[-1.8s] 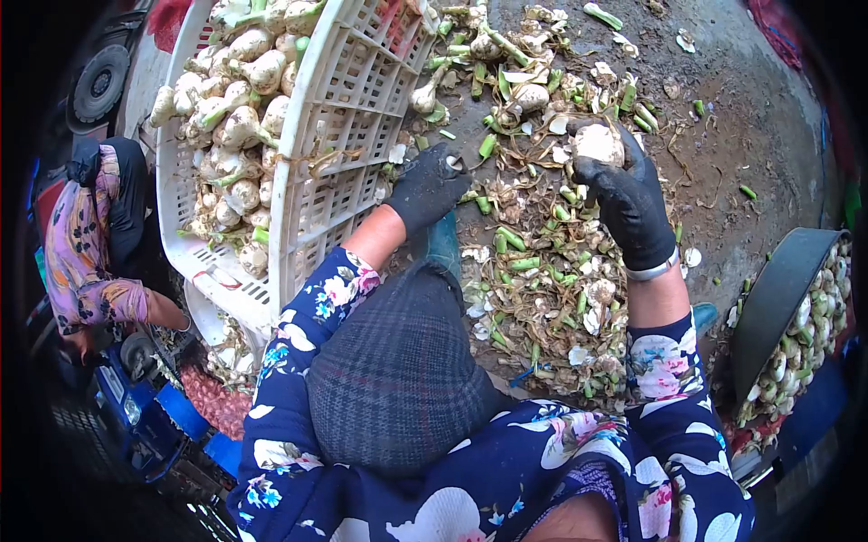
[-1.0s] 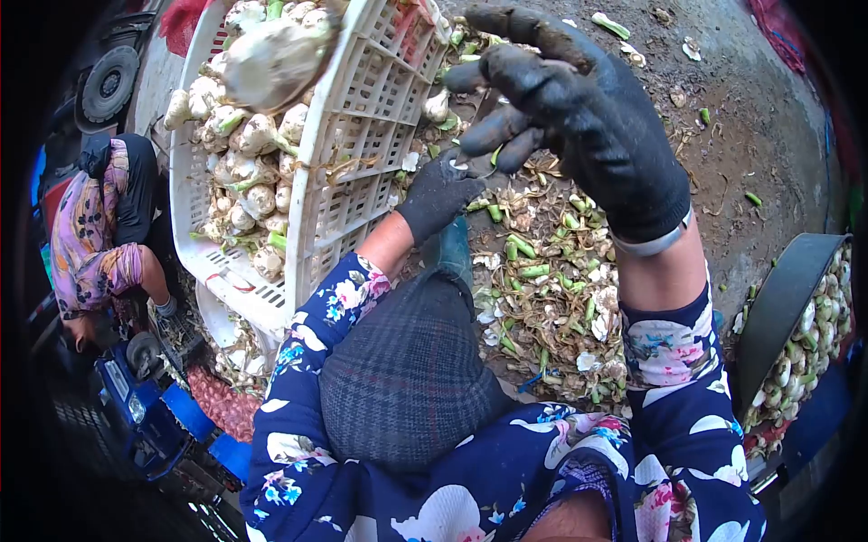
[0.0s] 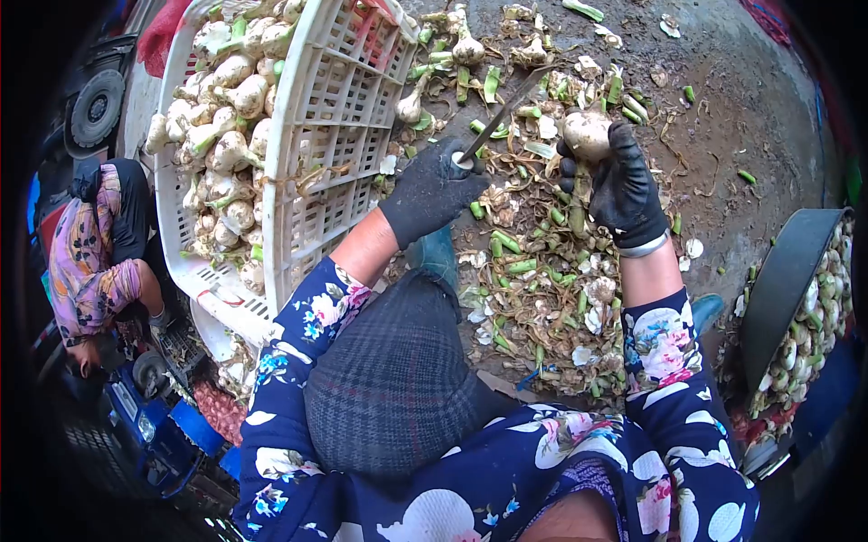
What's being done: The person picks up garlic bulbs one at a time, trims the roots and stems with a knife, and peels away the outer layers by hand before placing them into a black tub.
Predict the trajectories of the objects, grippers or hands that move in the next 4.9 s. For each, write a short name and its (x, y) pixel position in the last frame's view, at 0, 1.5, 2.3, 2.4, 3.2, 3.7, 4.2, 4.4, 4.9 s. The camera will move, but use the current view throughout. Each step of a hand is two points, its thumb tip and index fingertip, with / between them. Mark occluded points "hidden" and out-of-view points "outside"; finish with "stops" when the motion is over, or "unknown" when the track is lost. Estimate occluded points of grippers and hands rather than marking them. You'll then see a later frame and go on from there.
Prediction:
knife: (505, 112) hidden (476, 154) (557, 158) (487, 109) (470, 111) (457, 113) (491, 111) (545, 145)
garlic bulb: (587, 133) (319, 131) hidden hidden hidden hidden hidden hidden hidden
garlic bulb: hidden hidden (578, 136) (567, 136) (597, 144) (208, 151) hidden hidden hidden
garlic bulb: (532, 54) (532, 54) (532, 54) (532, 54) (532, 54) (532, 54) (552, 54) (567, 94) (561, 120)
left hand: (488, 186)/(478, 164) (469, 188)/(467, 165) (490, 191)/(483, 166) (491, 190)/(488, 167) (492, 196)/(484, 175) (470, 183)/(461, 165) (457, 180)/(447, 158) (476, 173)/(469, 151) (475, 167)/(473, 147)
right hand: (614, 131)/(579, 124) (512, 108)/(487, 60) (570, 150)/(560, 134) (558, 162)/(555, 140) (589, 142)/(580, 127) (446, 78)/(442, 70) (556, 63)/(565, 42) (554, 109)/(557, 105) (545, 156)/(546, 142)

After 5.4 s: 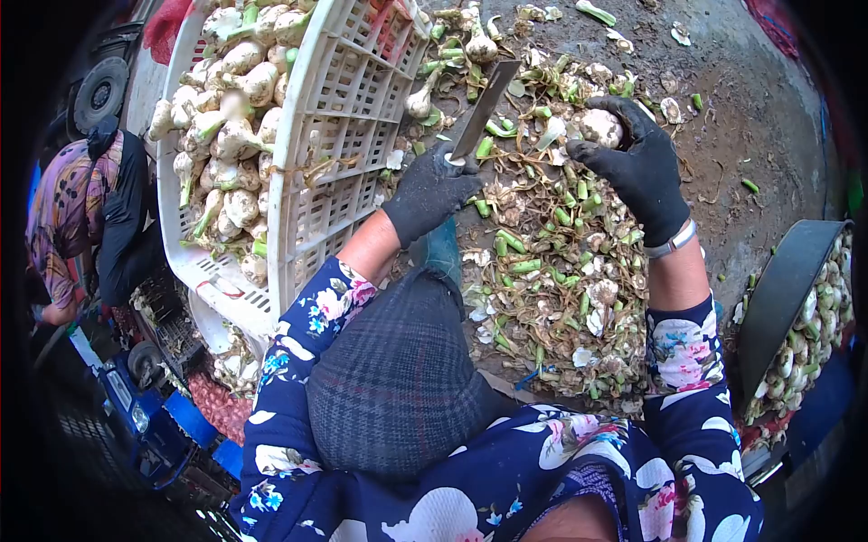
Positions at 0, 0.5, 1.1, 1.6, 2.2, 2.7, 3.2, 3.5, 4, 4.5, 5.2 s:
knife: (484, 110) (459, 139) (435, 103) (554, 150) (493, 133) (482, 79) (435, 98) (414, 108) (415, 96) (538, 171) (497, 174)
garlic bulb: (598, 129) (527, 112) hidden hidden hidden hidden hidden hidden hidden hidden hidden
garlic bulb: (480, 47) (480, 47) (507, 45) (573, 123) (583, 168) (601, 129) (389, 128) hidden hidden hidden hidden
garlic bulb: (418, 104) (418, 104) (418, 104) (418, 104) (418, 104) (418, 104) hidden hidden hidden (532, 147) (564, 250)
left hand: (485, 191)/(478, 168) (473, 192)/(465, 171) (449, 171)/(432, 150) (491, 176)/(487, 153) (457, 173)/(454, 152) (498, 177)/(491, 150) (469, 187)/(459, 153) (438, 177)/(422, 155) (432, 169)/(421, 151) (469, 194)/(468, 172) (452, 209)/(445, 197)
right hand: (580, 148)/(593, 113) (531, 116)/(510, 114) (511, 77)/(502, 51) (554, 165)/(550, 144) (566, 188)/(569, 142) (601, 137)/(592, 121) (406, 142)/(434, 75) (586, 36)/(585, 30) (455, 116)/(456, 104) (539, 164)/(529, 130) (543, 270)/(559, 211)

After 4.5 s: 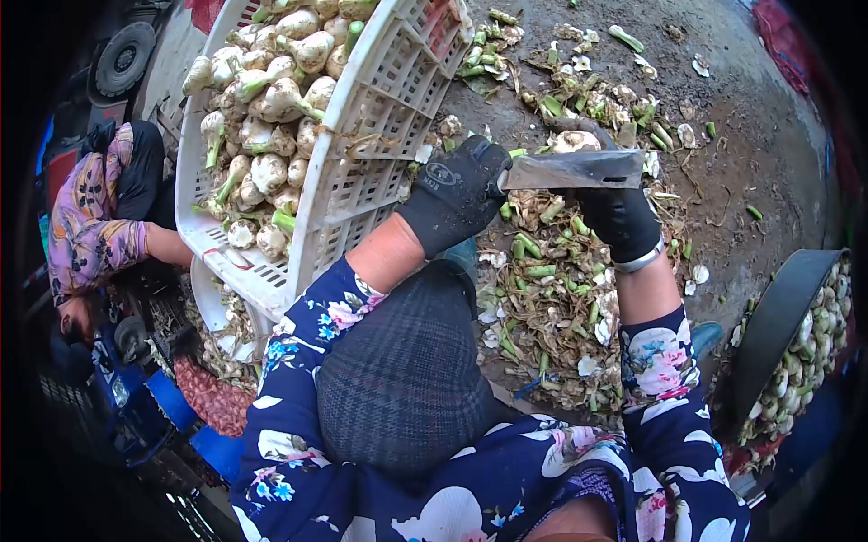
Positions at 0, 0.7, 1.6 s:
knife: (572, 171) (528, 174) (526, 141)
garlic bulb: (575, 144) (602, 239) (642, 219)
left hand: (506, 185)/(507, 164) (480, 203)/(475, 191) (509, 209)/(502, 188)
right hand: (578, 162)/(568, 132) (578, 256)/(594, 205) (624, 228)/(640, 180)

